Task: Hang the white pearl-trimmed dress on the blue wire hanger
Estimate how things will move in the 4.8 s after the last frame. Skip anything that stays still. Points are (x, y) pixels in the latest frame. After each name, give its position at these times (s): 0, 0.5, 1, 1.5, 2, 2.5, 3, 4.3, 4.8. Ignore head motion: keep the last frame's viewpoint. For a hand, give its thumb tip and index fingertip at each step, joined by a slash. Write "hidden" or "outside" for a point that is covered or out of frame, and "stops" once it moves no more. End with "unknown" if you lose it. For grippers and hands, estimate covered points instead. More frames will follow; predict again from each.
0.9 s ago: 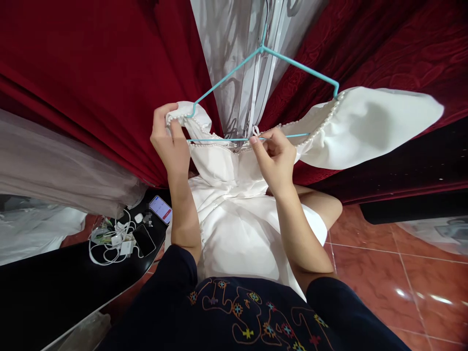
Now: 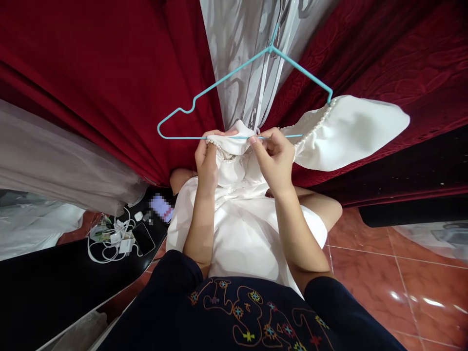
blue wire hanger: (263, 95) (258, 94) (258, 94) (264, 92) (267, 93) (273, 93) (269, 94) (271, 95) (261, 94)
left hand: (216, 135)/(225, 137) (212, 133)/(219, 138) (205, 134)/(214, 138) (216, 135)/(222, 137) (222, 140)/(231, 139) (168, 138)/(170, 134) (160, 114)/(157, 109) (211, 129)/(218, 137) (200, 128)/(209, 140)
right hand: (251, 139)/(257, 147) (303, 121)/(324, 110) (380, 107)/(393, 105) (286, 139)/(284, 125) (285, 131)/(277, 136) (289, 134)/(282, 136) (285, 136)/(277, 138) (284, 147)/(280, 140) (383, 117)/(389, 126)

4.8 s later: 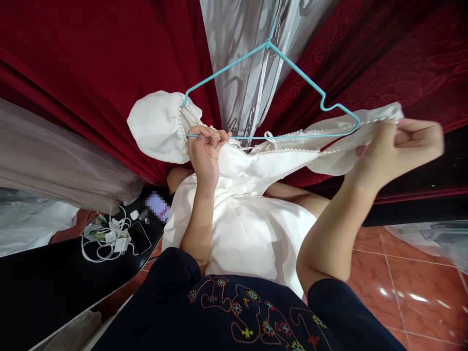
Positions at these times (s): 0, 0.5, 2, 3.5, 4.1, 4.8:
left hand: (197, 126)/(206, 139) (202, 128)/(204, 139) (197, 113)/(192, 111) (221, 141)/(226, 138) stops
right hand: (378, 119)/(384, 128) (305, 109)/(315, 117) (264, 140)/(259, 134) (259, 141)/(254, 137) (323, 102)/(329, 102) (297, 154)/(291, 151)

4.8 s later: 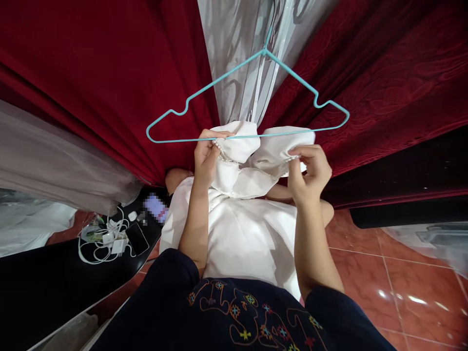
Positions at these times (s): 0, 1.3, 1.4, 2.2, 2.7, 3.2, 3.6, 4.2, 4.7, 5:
blue wire hanger: (256, 95) (269, 99) (270, 99) (271, 96) (258, 97) stops
left hand: (219, 142)/(224, 141) (191, 112)/(183, 102) (195, 116)/(191, 106) (219, 133)/(224, 136) (202, 130)/(208, 140) (198, 129)/(204, 140) (200, 130)/(206, 141) (201, 131)/(205, 140) (200, 129)/(205, 139) (202, 133)/(207, 140)
right hand: (293, 156)/(287, 153) (275, 147)/(268, 141) (277, 146)/(270, 141) (271, 149)/(268, 139) (374, 123)/(383, 129) (335, 102)/(337, 105) (353, 113)/(360, 113) (354, 117)/(360, 114) (349, 117)/(355, 116) (337, 112)/(350, 117)

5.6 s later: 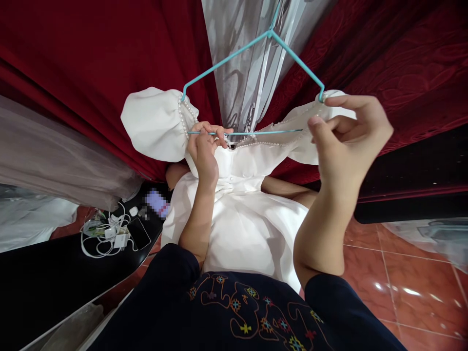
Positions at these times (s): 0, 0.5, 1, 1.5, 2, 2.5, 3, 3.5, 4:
blue wire hanger: (261, 85) (265, 84) (267, 87) (272, 88) (264, 87) (260, 84) (261, 84) (257, 86) (264, 84)
left hand: (205, 122)/(209, 133) (208, 127)/(224, 133) (202, 124)/(187, 110) (164, 111)/(168, 103) (192, 135)/(191, 134) (210, 135)/(216, 132) (208, 133)/(210, 134) (207, 136)/(210, 134) (213, 133)/(214, 133)
right hand: (305, 121)/(317, 107) (265, 133)/(264, 137) (268, 136)/(267, 139) (271, 133)/(272, 137) (261, 132)/(264, 137) (285, 129)/(291, 125) (314, 116)/(334, 98) (366, 98)/(367, 98) (317, 151)/(323, 143)

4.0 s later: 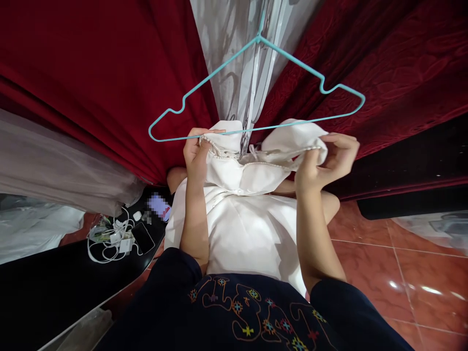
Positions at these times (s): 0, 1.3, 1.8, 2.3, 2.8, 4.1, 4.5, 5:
blue wire hanger: (256, 86) (269, 87) (267, 86) (268, 86) (268, 87) (257, 90) (252, 90) (252, 89)
left hand: (209, 136)/(210, 136) (160, 111)/(162, 105) (164, 122)/(167, 115) (200, 108)/(194, 102) (218, 132)/(223, 136) (194, 125)/(209, 148) stops
right hand: (314, 149)/(320, 141) (282, 135)/(278, 130) (279, 133)/(274, 129) stops

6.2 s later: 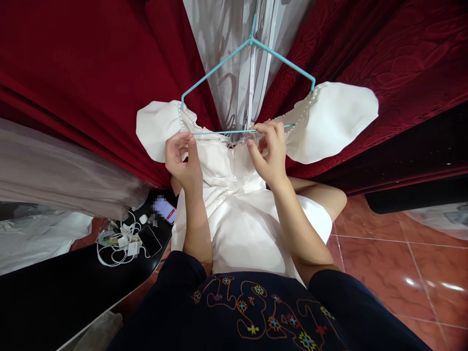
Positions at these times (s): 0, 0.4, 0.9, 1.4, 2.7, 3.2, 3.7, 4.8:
blue wire hanger: (250, 88) (253, 88) (245, 88) (243, 87) (244, 89) (240, 88) (239, 90) (256, 86)
left hand: (191, 137)/(188, 135) (188, 135)/(179, 124) (170, 135)/(168, 121) (145, 93)/(140, 98) (211, 140)/(218, 143) (198, 131)/(210, 141) (198, 132)/(208, 141) (215, 129)/(220, 137)
right hand: (249, 143)/(249, 130) (255, 144)/(253, 134) (248, 145)/(247, 134) (248, 144)/(245, 134) (253, 139)/(246, 131) (291, 110)/(304, 92) (334, 88)/(319, 91) (257, 139)/(247, 127)

